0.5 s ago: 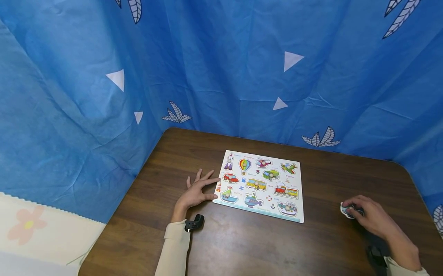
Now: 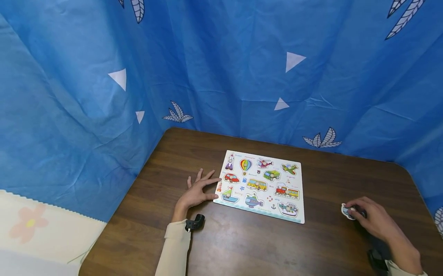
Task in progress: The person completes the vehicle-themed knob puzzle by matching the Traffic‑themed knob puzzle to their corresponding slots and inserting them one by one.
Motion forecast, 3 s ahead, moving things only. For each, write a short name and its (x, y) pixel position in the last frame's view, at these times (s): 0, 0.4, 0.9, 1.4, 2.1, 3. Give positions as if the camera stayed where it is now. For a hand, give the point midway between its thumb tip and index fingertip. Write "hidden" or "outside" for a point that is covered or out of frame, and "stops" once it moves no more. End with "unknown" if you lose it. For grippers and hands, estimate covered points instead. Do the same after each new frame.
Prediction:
submarine knob puzzle piece: (348, 212) (348, 210) (335, 202) (311, 197) (280, 196) (255, 200)
right hand: (351, 212) (351, 213) (338, 204) (314, 201) (282, 200) (255, 203)

